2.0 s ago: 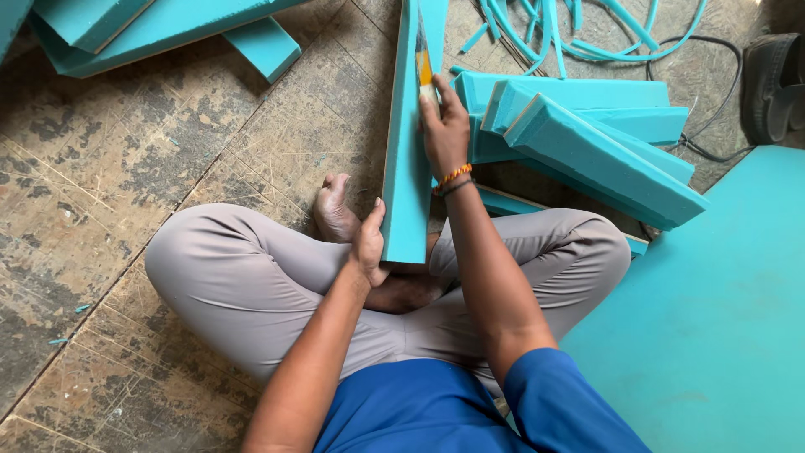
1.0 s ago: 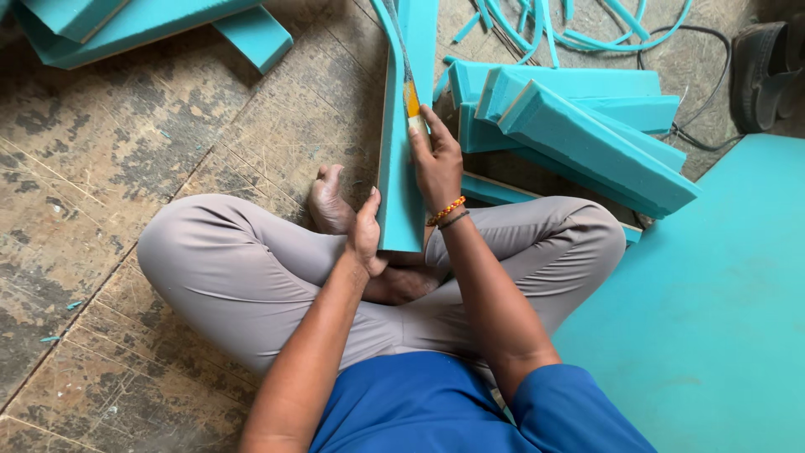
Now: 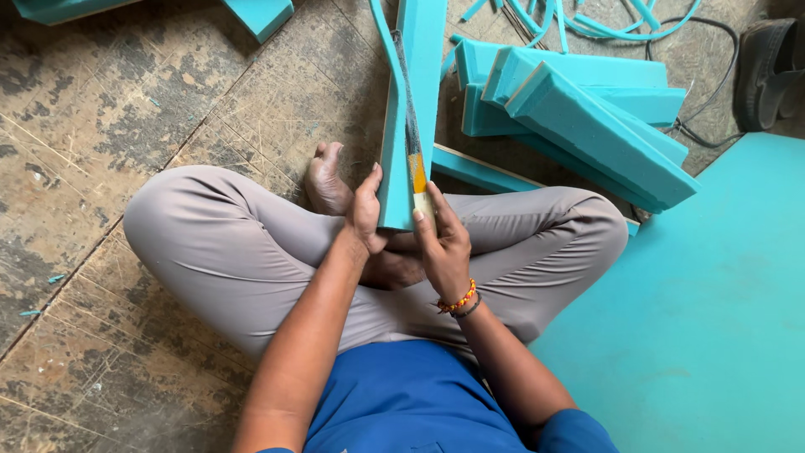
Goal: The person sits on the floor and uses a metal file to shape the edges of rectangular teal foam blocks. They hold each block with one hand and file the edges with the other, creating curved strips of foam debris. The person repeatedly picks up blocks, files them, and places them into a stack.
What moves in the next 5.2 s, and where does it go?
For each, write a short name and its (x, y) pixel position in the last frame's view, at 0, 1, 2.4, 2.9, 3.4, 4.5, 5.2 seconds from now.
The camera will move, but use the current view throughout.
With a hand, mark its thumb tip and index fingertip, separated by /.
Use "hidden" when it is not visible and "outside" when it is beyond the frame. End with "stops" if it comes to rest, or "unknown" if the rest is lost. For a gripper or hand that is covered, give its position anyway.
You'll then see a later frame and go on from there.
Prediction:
long metal blade with yellow and white handle: (411, 128) (402, 173) (415, 277) (429, 242) (411, 110) (217, 49) (196, 40)
long teal foam block: (413, 113) (414, 118) (410, 119) (407, 113) (319, 64) (357, 30) (341, 28)
long curled teal foam strip: (390, 57) (390, 57) (390, 57) (296, 173) (226, 164) outside outside
left hand: (374, 166)/(409, 168) (377, 168)/(408, 174) (349, 163)/(407, 168) (329, 164)/(397, 158) (228, 151)/(240, 112) (139, 39)/(210, 13) (108, 38)/(203, 14)
right hand: (419, 213)/(432, 181) (420, 264)/(426, 230) (445, 369)/(448, 328) (468, 341)/(470, 301) (432, 244)/(443, 199) (298, 185)/(297, 136) (285, 182)/(279, 129)

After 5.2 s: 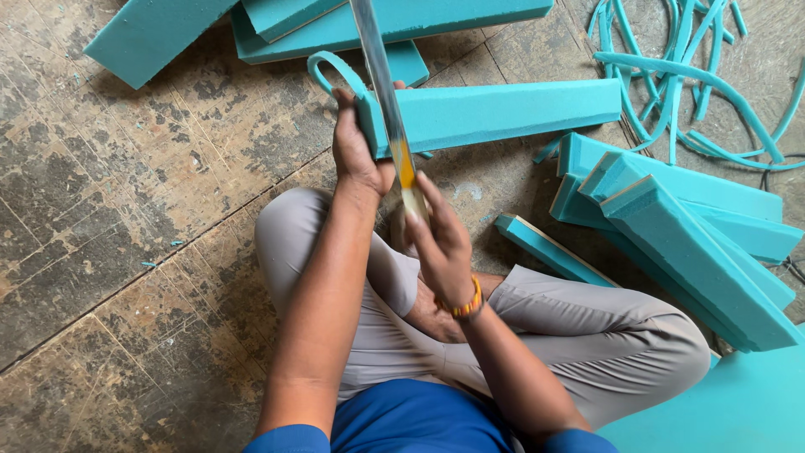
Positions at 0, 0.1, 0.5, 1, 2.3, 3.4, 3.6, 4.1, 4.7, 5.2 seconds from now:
long metal blade with yellow and white handle: (387, 103) (390, 133) (388, 116) (402, 171) (550, 64) (688, 127) (674, 129) (703, 155) (601, 144) (553, 155)
long teal foam block: (493, 115) (493, 111) (494, 116) (492, 113) (498, 103) (727, 227) stops
long teal foam block: (166, 23) (166, 23) (166, 23) (166, 23) (166, 23) outside outside (390, 78) (501, 245) (497, 237)
long curled teal foam strip: (321, 58) (318, 56) (326, 66) (392, 18) (382, 100) (468, 105) stops
left hand: (327, 89)/(391, 83) (320, 89)/(387, 80) (323, 96)/(392, 91) (326, 105)/(392, 99) (427, 136)/(441, 137) (323, 7)/outside outside outside (515, 176)/(501, 165) (494, 204)/(471, 175)
right hand: (411, 222)/(421, 180) (415, 259)/(425, 216) (411, 236)/(424, 193) (424, 292)/(436, 253) (532, 143)/(532, 145) (625, 239)/(626, 236) (590, 239)/(600, 228) (614, 250)/(603, 245) (563, 242)/(562, 228) (530, 206)/(539, 196)

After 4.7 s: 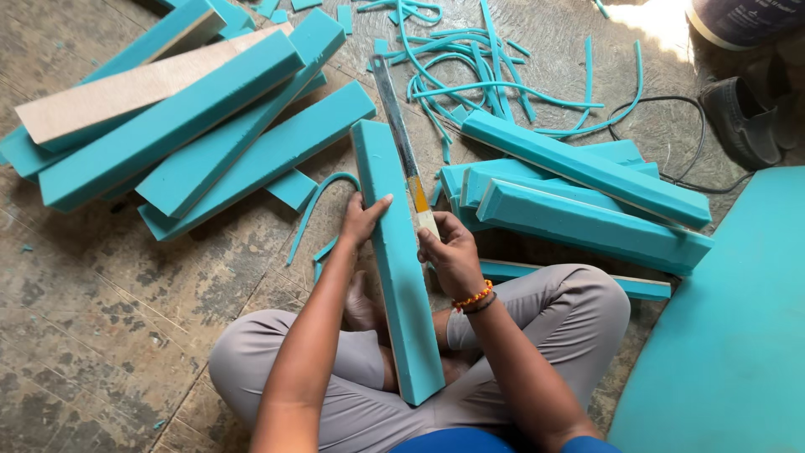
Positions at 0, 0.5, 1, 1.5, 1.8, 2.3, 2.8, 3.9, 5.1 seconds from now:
long metal blade with yellow and white handle: (404, 145) (398, 168) (386, 156) (380, 142) (383, 163) (385, 180) (390, 194) (393, 197) (391, 184)
long teal foam block: (396, 258) (396, 252) (397, 253) (391, 249) (390, 249) (392, 250) (395, 249) (395, 227) (381, 208)
left hand: (388, 197)/(379, 195) (392, 227)/(365, 215) (385, 231)/(378, 220) (384, 230)/(379, 220) (382, 230)/(381, 220) (383, 233)/(386, 232) (383, 234)/(389, 238) (377, 226)/(394, 224) (382, 226)/(412, 219)
right hand: (425, 230)/(423, 219) (404, 215)/(410, 203) (393, 198)/(402, 179) (387, 180)/(398, 158) (391, 210)/(401, 186) (395, 223)/(403, 200) (402, 244)/(409, 221) (406, 246)/(412, 222) (402, 230)/(412, 206)

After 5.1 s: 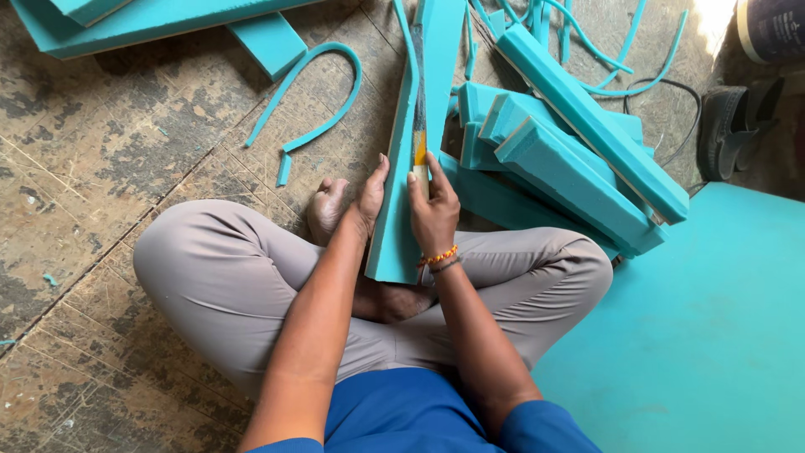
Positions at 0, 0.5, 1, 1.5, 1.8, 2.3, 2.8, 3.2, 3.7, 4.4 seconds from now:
long metal blade with yellow and white handle: (420, 113) (418, 139) (406, 151) (422, 114) (422, 108) (411, 138) (404, 169) (403, 140) (402, 168) (367, 201)
long teal foam block: (413, 141) (416, 144) (412, 135) (422, 108) stops
left hand: (380, 154)/(414, 160) (384, 153)/(417, 161) (376, 139)/(414, 146) (375, 168)/(414, 170) (378, 169)/(412, 170) (380, 165)/(411, 166) (383, 160)/(409, 165) (380, 160)/(408, 161) (380, 156)/(407, 160) (366, 164)/(412, 166)
right hand: (414, 172)/(432, 148) (411, 200)/(427, 176) (405, 230)/(421, 202) (418, 168)/(434, 146) (415, 171)/(432, 147) (410, 202)/(427, 178) (403, 247)/(421, 218) (406, 208)/(423, 180) (401, 241)/(418, 211) (389, 279)/(399, 246)

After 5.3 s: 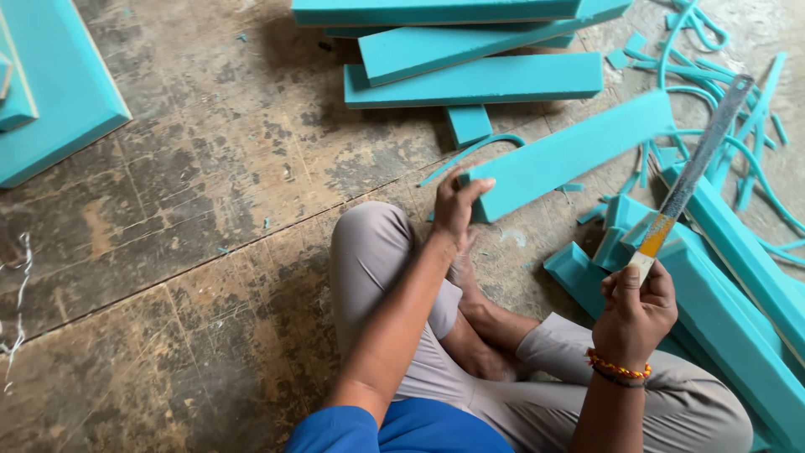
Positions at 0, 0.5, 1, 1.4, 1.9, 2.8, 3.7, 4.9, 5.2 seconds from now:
long metal blade with yellow and white handle: (692, 174) (496, 169) (451, 130) (446, 98) (448, 99) (434, 174) (643, 40) (738, 154) (607, 162)
long teal foam block: (566, 154) (529, 147) (534, 157) (526, 156) (520, 155) (518, 151) (522, 159) (539, 219) (514, 253)
short teal foam strip: hidden hidden hidden hidden hidden (420, 159) (430, 116) (461, 170) (461, 170)
left hand: (486, 185)/(482, 169) (433, 116)/(447, 108) (387, 120)/(425, 101) (397, 126)/(429, 113) (395, 122)/(426, 112) (386, 121)/(433, 115) (481, 154)/(460, 73) (514, 216)/(540, 237) (501, 236)/(517, 256)
right hand: (630, 268)/(633, 254) (490, 277)/(508, 244) (444, 227)/(467, 192) (443, 194)/(463, 158) (442, 195)/(464, 161) (443, 275)/(459, 239) (610, 124)/(613, 126) (641, 197)/(646, 198) (581, 211)/(593, 200)

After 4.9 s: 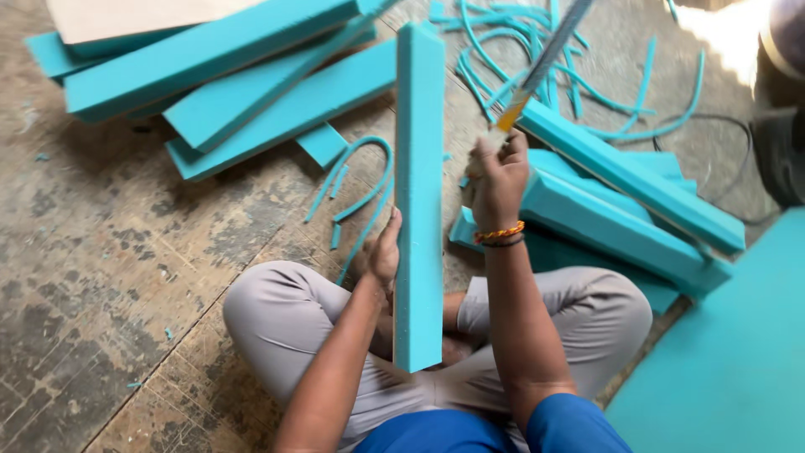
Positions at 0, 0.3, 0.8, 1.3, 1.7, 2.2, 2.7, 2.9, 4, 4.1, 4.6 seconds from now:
long metal blade with yellow and white handle: (538, 69) (453, 117) (443, 114) (444, 109) (446, 107) (443, 118) (442, 131) (440, 158) (443, 156) stops
long teal foam block: (419, 201) (424, 234) (423, 238) (426, 236) (427, 233) (427, 234) (429, 232) (430, 230) (438, 189) (437, 184) (437, 193)
left hand: (395, 210)/(429, 217) (405, 225)/(429, 235) (401, 232)/(423, 242) (403, 230)/(425, 238) (404, 227)/(427, 238) (405, 225)/(428, 235) (408, 223)/(428, 230) (408, 222)/(433, 228) (407, 185)/(439, 193) (399, 196)/(431, 202) (407, 247)/(435, 250)
right hand: (485, 143)/(491, 141) (453, 172)/(461, 156) (439, 156)/(452, 140) (442, 144)/(454, 130) (443, 151)/(454, 136) (445, 157)/(455, 141) (443, 176)/(453, 159) (441, 203)/(452, 183) stops

